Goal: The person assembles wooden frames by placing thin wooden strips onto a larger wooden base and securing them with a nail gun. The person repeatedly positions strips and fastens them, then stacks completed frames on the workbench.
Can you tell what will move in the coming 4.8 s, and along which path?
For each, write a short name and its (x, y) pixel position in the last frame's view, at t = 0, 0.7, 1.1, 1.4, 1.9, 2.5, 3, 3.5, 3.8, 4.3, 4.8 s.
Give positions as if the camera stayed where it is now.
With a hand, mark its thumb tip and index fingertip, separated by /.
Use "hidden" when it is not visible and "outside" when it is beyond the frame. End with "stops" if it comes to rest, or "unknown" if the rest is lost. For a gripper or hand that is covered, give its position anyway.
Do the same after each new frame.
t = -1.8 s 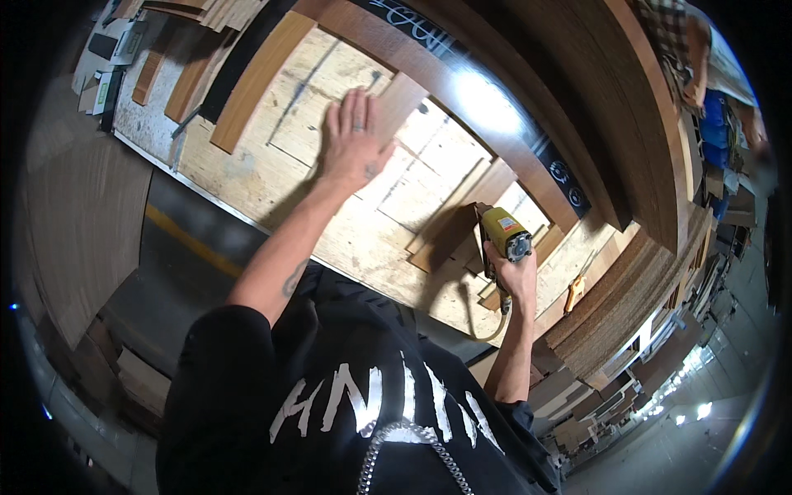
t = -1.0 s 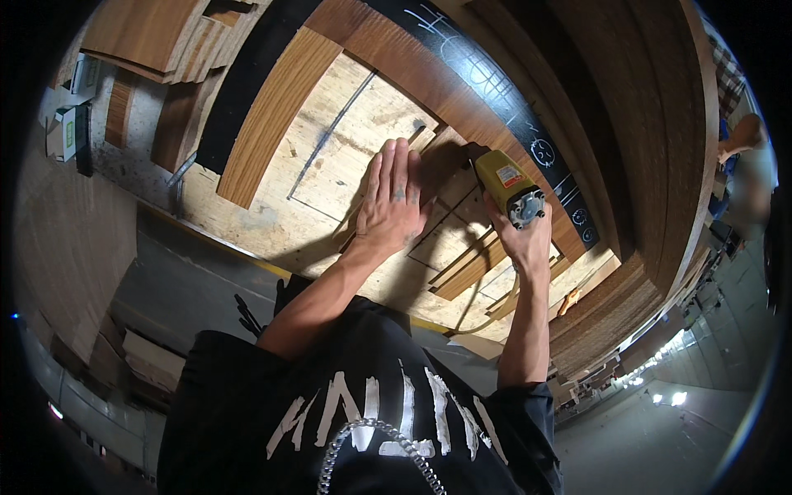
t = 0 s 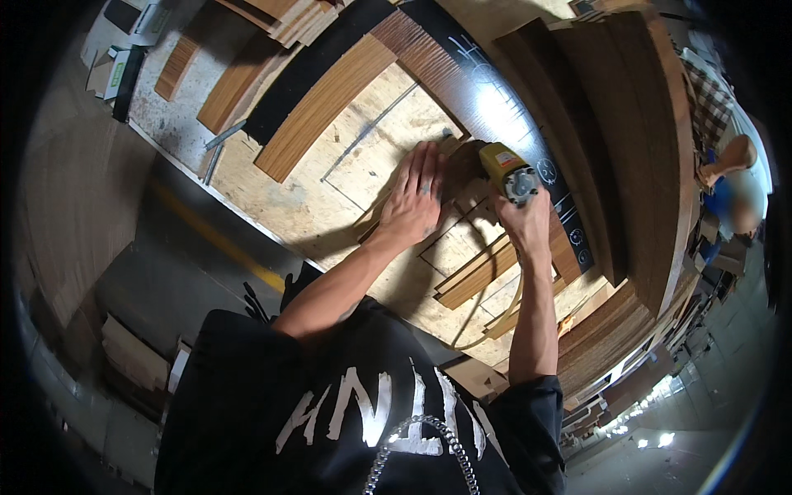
yellow pneumatic nail gun: (507, 173) (455, 291) (438, 137) (429, 88) (424, 73) (431, 161) (499, 337) (525, 335) stops
long brown wooden rail: hidden hidden hidden hidden hidden hidden hidden hidden hidden (556, 143) (370, 255)
left hand: (435, 195)/(436, 153) (359, 106)/(330, 62) (365, 117)/(348, 66) (352, 124)/(349, 108) (351, 134)/(347, 122) (366, 113)/(346, 62) (306, 111)/(294, 78) (250, 193)/(240, 174) (223, 215)/(215, 203) (213, 274)/(220, 277) (265, 214)/(257, 196)
right hand: (495, 193)/(507, 181) (437, 291)/(447, 282) (417, 160)/(431, 152) (408, 107)/(427, 106) (400, 97)/(420, 92) (407, 178)/(425, 169) (490, 334)/(493, 336) (548, 257)/(558, 254) (587, 209)/(604, 204) (572, 221)/(593, 215) (409, 309)/(434, 290)

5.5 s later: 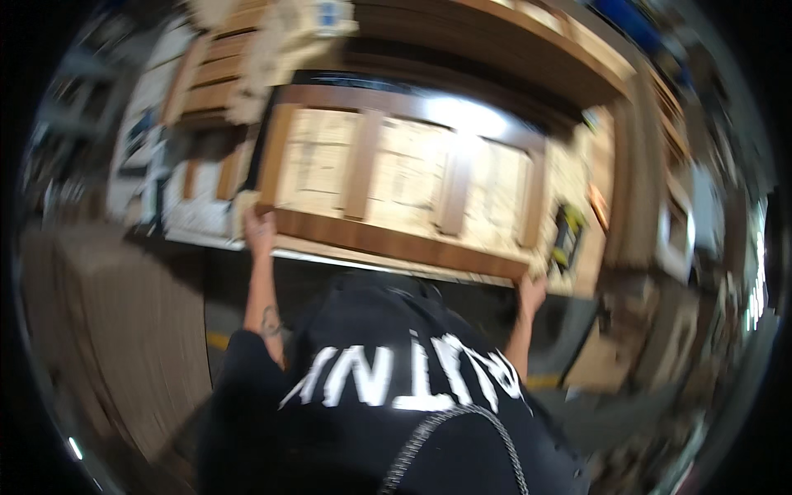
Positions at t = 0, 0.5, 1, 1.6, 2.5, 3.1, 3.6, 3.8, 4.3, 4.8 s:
yellow pneumatic nail gun: (566, 235) (566, 235) (566, 235) (566, 235) (566, 235) (566, 235) (566, 225) (565, 226) (552, 265) (549, 264)
long brown wooden rail: (398, 245) (402, 240) (402, 237) (404, 238) (439, 247) (438, 246) (421, 246) stops
left hand: (267, 213)/(253, 204) (268, 210)/(251, 198) (268, 205)/(263, 197) (263, 203)/(249, 195) (509, 245)/(511, 221) (510, 245)/(513, 224) (513, 244)/(519, 224) stops
right hand: (526, 272)/(534, 268) (534, 266)/(543, 255) (541, 255)/(549, 246) (541, 252)/(546, 246) (522, 268)/(525, 251) (538, 263)/(540, 252) (548, 244)/(574, 228) (556, 239)/(576, 225) (554, 277)/(553, 267) (555, 277)/(552, 266)

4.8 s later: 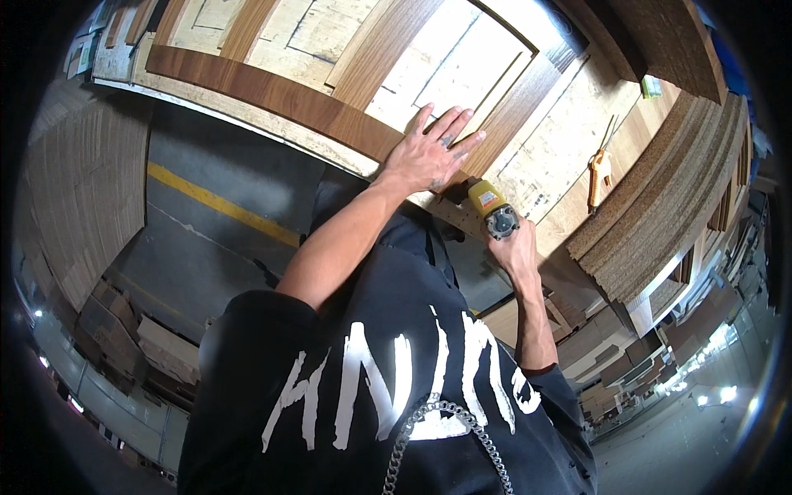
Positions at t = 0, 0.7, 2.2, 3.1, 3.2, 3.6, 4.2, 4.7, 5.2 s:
yellow pneumatic nail gun: (493, 208) (484, 199) (356, 129) (395, 145) (387, 145) (387, 145) (378, 130) (381, 128) (308, 100)
long brown wooden rail: (314, 110) (317, 106) (289, 100) (286, 100) (285, 98) (284, 98) (285, 94) (284, 86) (264, 88)
left hand: (460, 158)/(483, 132) (449, 148)/(468, 113) (330, 134)/(355, 100) (334, 146)/(357, 107) (333, 145)/(356, 106) (334, 145)/(357, 107) (330, 132)/(355, 102) (327, 132)/(345, 97) (235, 101)/(247, 55)
right hand: (492, 228)/(496, 211) (489, 218)/(491, 204) (356, 151)/(375, 141) (392, 170)/(403, 146) (393, 173)/(400, 147) (392, 172)/(399, 144) (386, 160)/(391, 136) (388, 160)/(394, 141) (305, 126)/(325, 119)

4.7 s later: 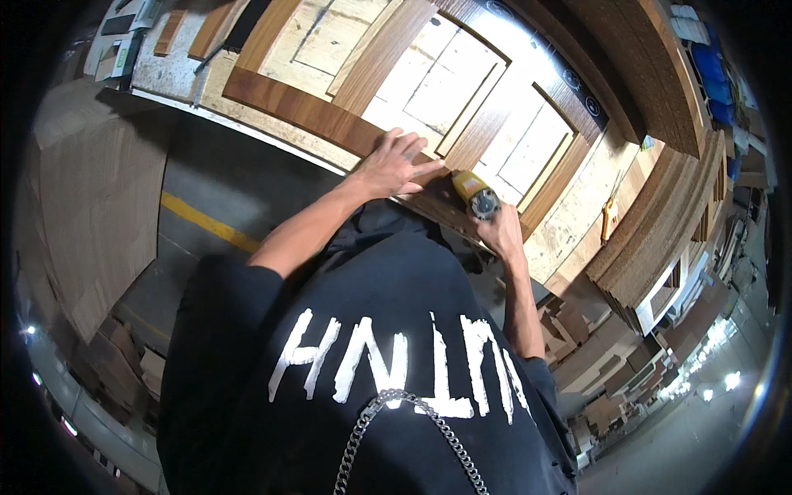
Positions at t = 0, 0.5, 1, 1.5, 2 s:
yellow pneumatic nail gun: (475, 194) (431, 170) (400, 131) (386, 162) (387, 156)
long brown wooden rail: (379, 144) (369, 145) (355, 141) stops
left hand: (418, 191)/(438, 163) (330, 151)/(351, 109) (333, 155)/(354, 116) stops
right hand: (478, 220)/(479, 204) (423, 190)/(433, 184) (386, 151)/(403, 150) (391, 186)/(397, 158) (389, 178)/(397, 153)

